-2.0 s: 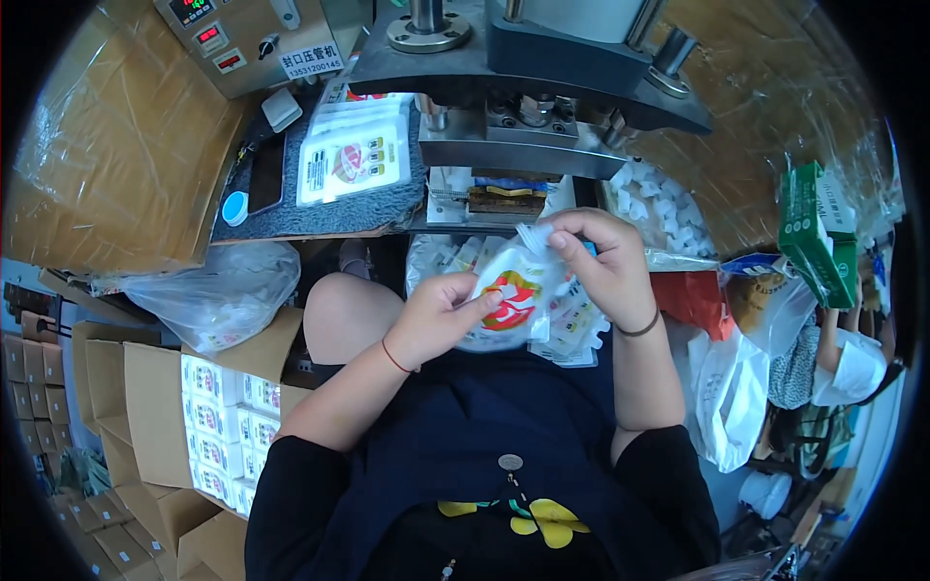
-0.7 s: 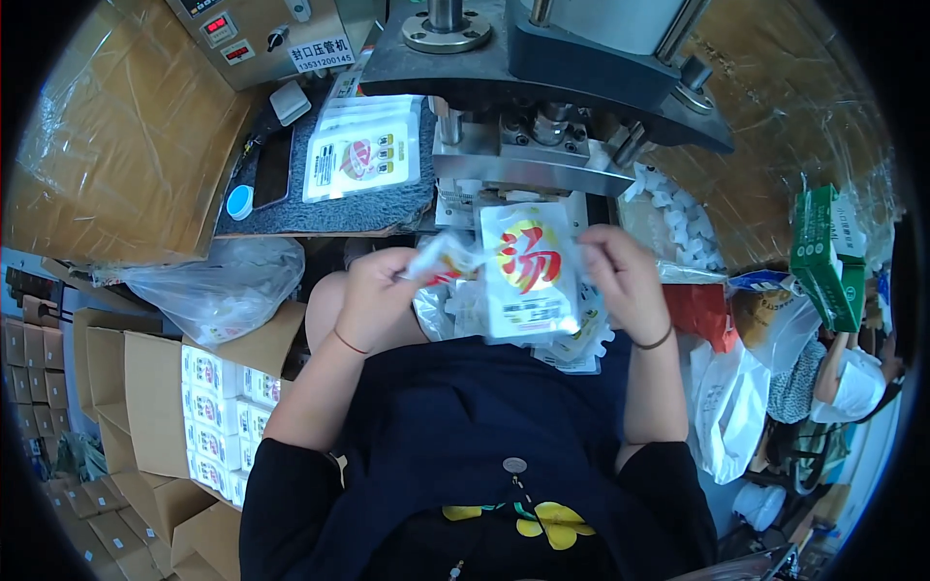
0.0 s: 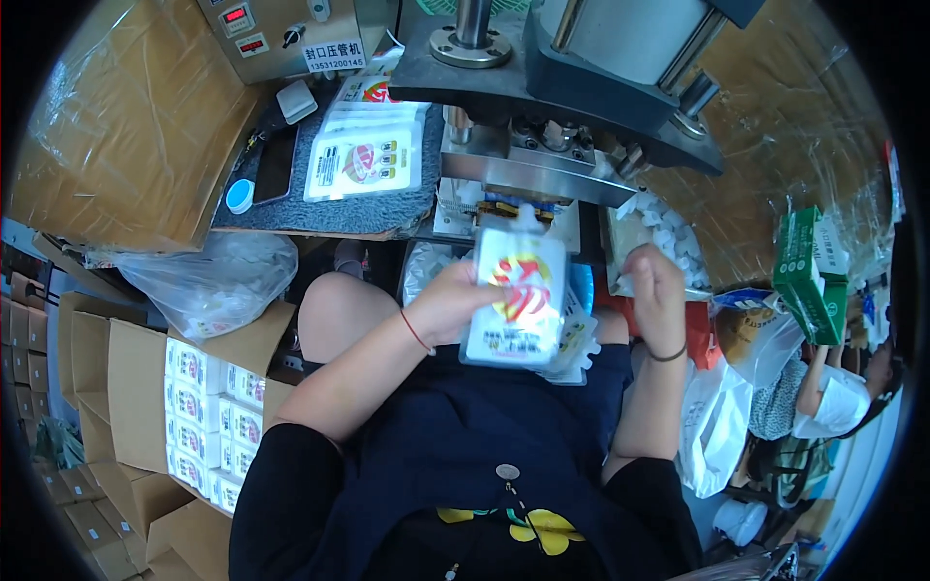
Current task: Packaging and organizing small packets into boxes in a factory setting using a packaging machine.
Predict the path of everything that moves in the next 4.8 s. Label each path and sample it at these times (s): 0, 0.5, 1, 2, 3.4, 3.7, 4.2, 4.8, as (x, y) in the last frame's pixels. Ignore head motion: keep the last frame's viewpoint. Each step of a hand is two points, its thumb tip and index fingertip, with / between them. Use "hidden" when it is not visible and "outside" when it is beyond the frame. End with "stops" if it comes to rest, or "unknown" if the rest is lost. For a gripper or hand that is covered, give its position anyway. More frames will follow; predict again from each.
white printed pouch: (516, 298) (512, 279) hidden hidden hidden hidden hidden hidden
white printed pouch: (360, 164) (362, 172) (499, 301) (510, 278) hidden hidden hidden hidden
white printed pouch: hidden hidden (371, 170) (360, 176) (512, 276) (512, 276) hidden hidden
white printed pouch: hidden hidden hidden hidden (363, 166) (373, 219) (509, 306) (514, 272)
white plastic spout: hidden (590, 292) (559, 245) hidden hidden hidden hidden hidden
left hand: (517, 297)/(528, 283) (400, 208)/(389, 171) (484, 301)/(478, 297) (407, 204)/(396, 163) (419, 190)/(409, 164) (389, 242)/(403, 215) (500, 304)/(500, 305) (507, 262)/(519, 256)
right hand: (625, 262)/(622, 269) (597, 288)/(596, 283) (553, 256)/(557, 253) (649, 239)/(649, 227) (628, 271)/(629, 267) (645, 247)/(650, 241) (549, 250)/(549, 243) (619, 269)/(628, 251)

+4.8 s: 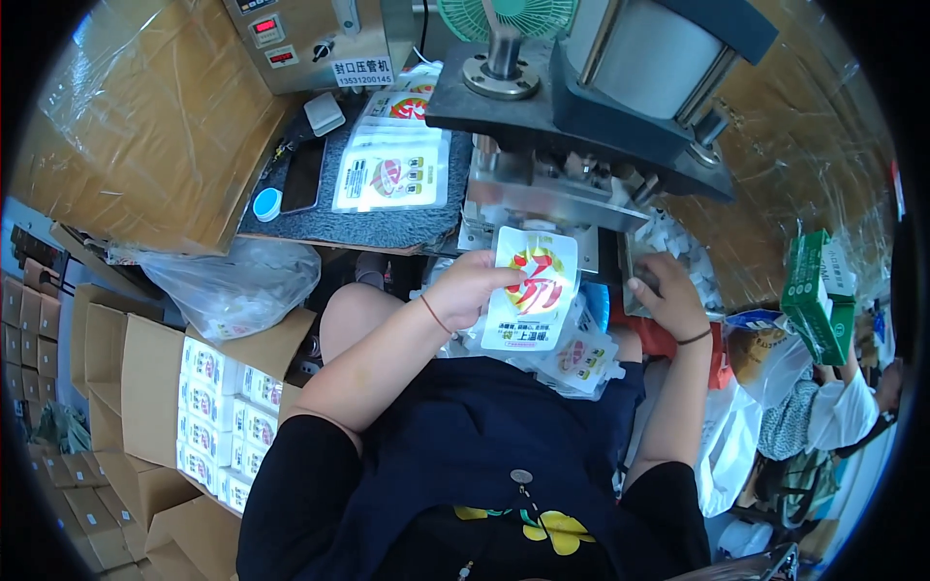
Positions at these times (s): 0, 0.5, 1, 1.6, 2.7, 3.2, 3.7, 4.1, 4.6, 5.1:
white printed pouch: (387, 179) (405, 220) (531, 324) (532, 300) hidden hidden hidden hidden hidden hidden
white printed pouch: hidden hidden (390, 183) (390, 183) (530, 317) (545, 356) (538, 329) (533, 297) (533, 297) hidden
white printed pouch: hidden hidden hidden hidden (389, 179) (389, 179) (389, 179) (389, 179) (445, 263) (543, 357)
white plastic spout: hidden hidden hidden hidden (556, 272) (588, 290) (554, 260) hidden hidden hidden
left hand: (526, 279)/(537, 274) (417, 252)/(419, 221) (511, 331)/(508, 329) (532, 299)/(543, 290) (517, 325)/(507, 324) (543, 351)/(544, 350) (535, 329)/(547, 318) (463, 218)/(450, 199) (429, 272)/(436, 263) (538, 344)/(539, 346)
right hand: (633, 288)/(642, 271) (665, 278)/(666, 263) (571, 277)/(578, 265) (650, 272)/(654, 271) (569, 277)/(567, 269) (602, 283)/(596, 279) (648, 259)/(647, 239) (655, 260)/(662, 238) (666, 266)/(668, 251) (586, 293)/(582, 286)

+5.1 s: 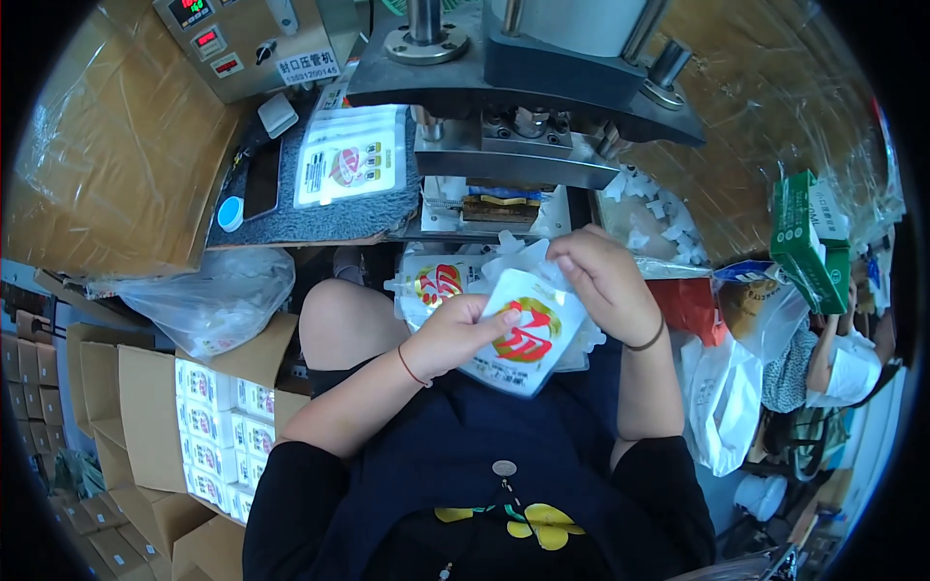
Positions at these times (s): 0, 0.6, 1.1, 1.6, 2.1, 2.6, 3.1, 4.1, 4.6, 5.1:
white printed pouch: (523, 333) (499, 267) (499, 267) hidden hidden hidden hidden hidden hidden hidden
white printed pouch: (346, 167) (346, 167) (393, 239) (529, 345) (504, 270) (507, 271) hidden hidden hidden hidden
white printed pouch: hidden hidden (335, 170) (335, 170) (335, 170) (372, 227) (503, 307) (530, 331) (504, 274) (504, 274)
white printed pouch: hidden hidden hidden hidden hidden (358, 179) (358, 179) (358, 179) (358, 179) (364, 232)
left hand: (517, 319)/(518, 321) (460, 230)/(459, 213) (383, 261)/(389, 249) (526, 338)/(536, 318) (495, 260)/(505, 248) (374, 248)/(381, 225) (487, 310)/(490, 313) (515, 344)/(528, 333) (459, 236)/(445, 214) (374, 256)/(373, 223)
right hand: (559, 260)/(554, 253) (637, 232)/(640, 218) (612, 239)/(610, 238) (564, 277)/(556, 271) (626, 219)/(628, 204) (646, 226)/(646, 211) (560, 238)/(557, 232) (597, 239)/(595, 225) (624, 232)/(633, 213) (625, 241)/(634, 224)

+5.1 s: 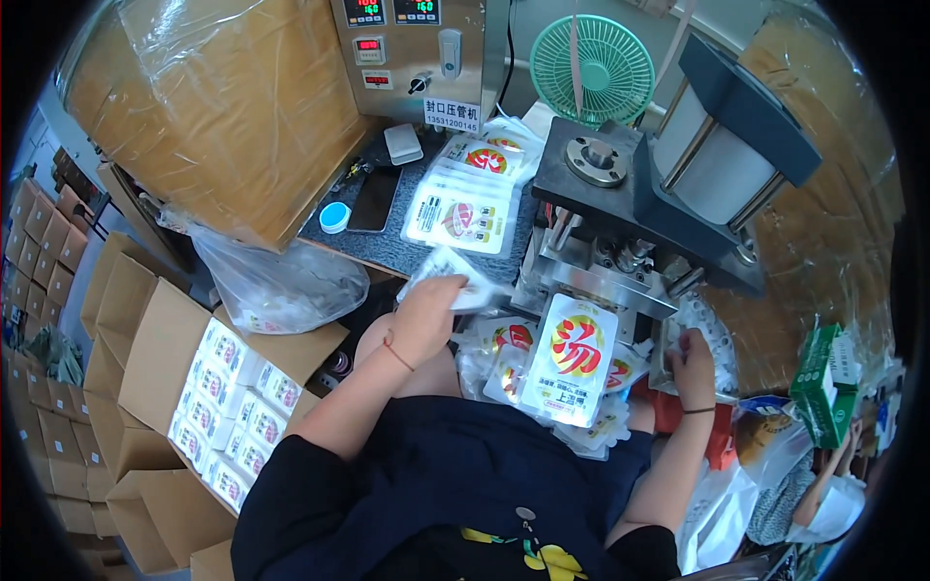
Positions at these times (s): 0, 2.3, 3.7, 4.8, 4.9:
white printed pouch: (455, 280) (577, 354) hidden hidden hidden
clear plastic bag of pouches: (511, 363) (511, 363) (556, 371) (564, 389) (565, 384)
left hand: (459, 306)/(470, 276) (463, 329)/(457, 328) (484, 310)/(480, 307) (559, 430)/(565, 432) (553, 410)/(559, 399)
right hand: (671, 356)/(683, 342) (528, 394)/(532, 372) (627, 383)/(625, 383) (580, 401)/(583, 401) (564, 410)/(566, 410)

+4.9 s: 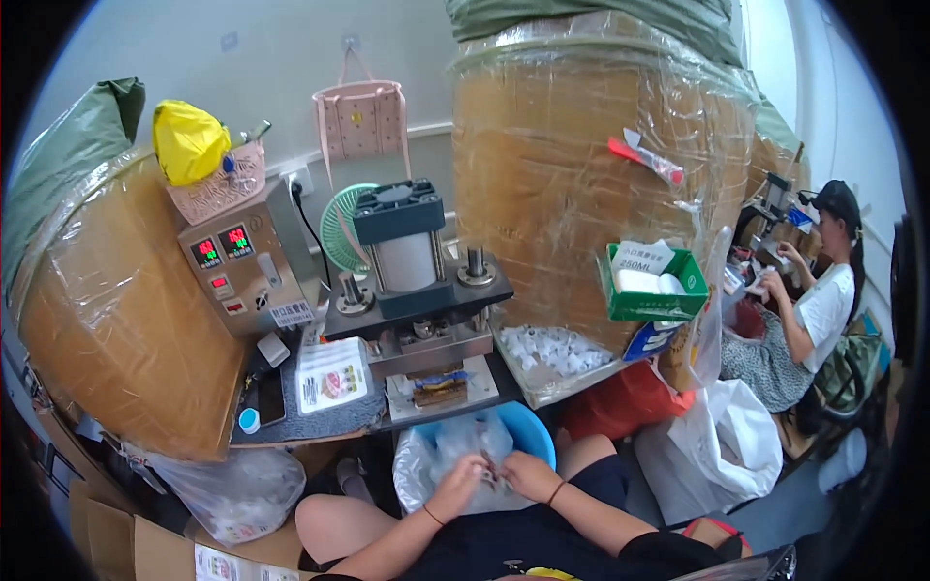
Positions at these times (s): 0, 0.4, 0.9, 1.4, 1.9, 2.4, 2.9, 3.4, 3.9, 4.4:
left hand: (484, 478)/(484, 468) (490, 501)/(490, 470) (480, 470)/(475, 468) (482, 484)/(486, 476) (484, 478)/(476, 471) (501, 477)/(500, 484) (500, 484)/(499, 479) (495, 477)/(494, 472) (473, 484)/(481, 481) (477, 484)/(480, 480)
right hand: (505, 476)/(507, 474) (477, 507)/(472, 502) (482, 468)/(483, 469) (498, 487)/(490, 475) (497, 463)/(499, 470) (511, 456)/(514, 458) (493, 483)/(496, 480) (500, 477)/(499, 474) (483, 488)/(478, 482) (487, 483)/(482, 475)

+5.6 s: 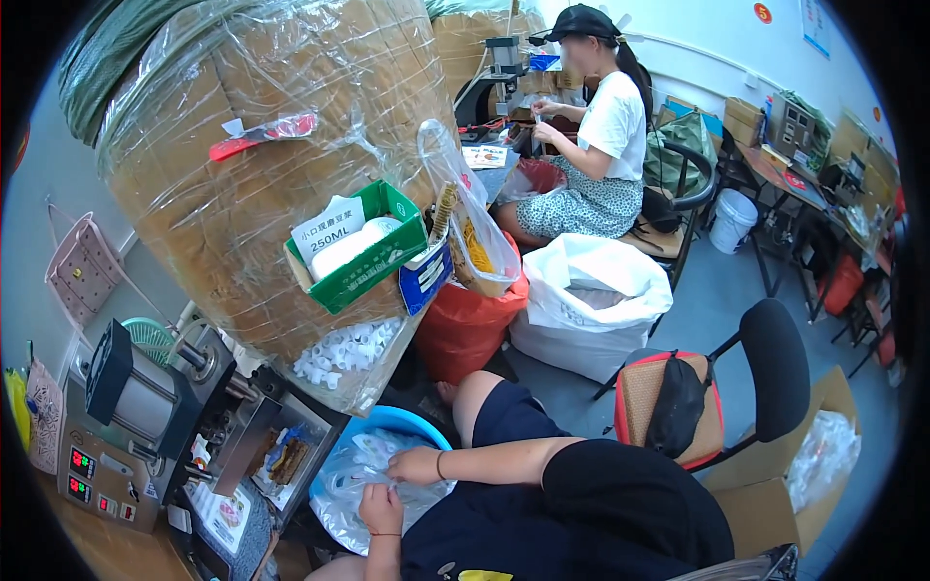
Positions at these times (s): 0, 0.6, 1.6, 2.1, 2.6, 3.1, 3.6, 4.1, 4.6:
clear plastic bag of pouches: (378, 479) (373, 474) (375, 461) (735, 340) (866, 452) (850, 435) hidden hidden hidden
empty clear plastic bag: (362, 506) (362, 506) (362, 506) (362, 506) (362, 506) (362, 506) (401, 485) (414, 474) (420, 495)
left hand: (394, 488)/(389, 492) (405, 498)/(399, 504) (339, 511)/(369, 495) (365, 510)/(376, 499) (387, 450)/(394, 442) (389, 468)/(393, 461) (364, 497)/(357, 492) (343, 509)/(327, 487) (303, 484)/(291, 482)
right hand: (401, 483)/(395, 478) (400, 464)/(400, 463) (335, 424)/(339, 425) (786, 300)/(783, 286) unknown

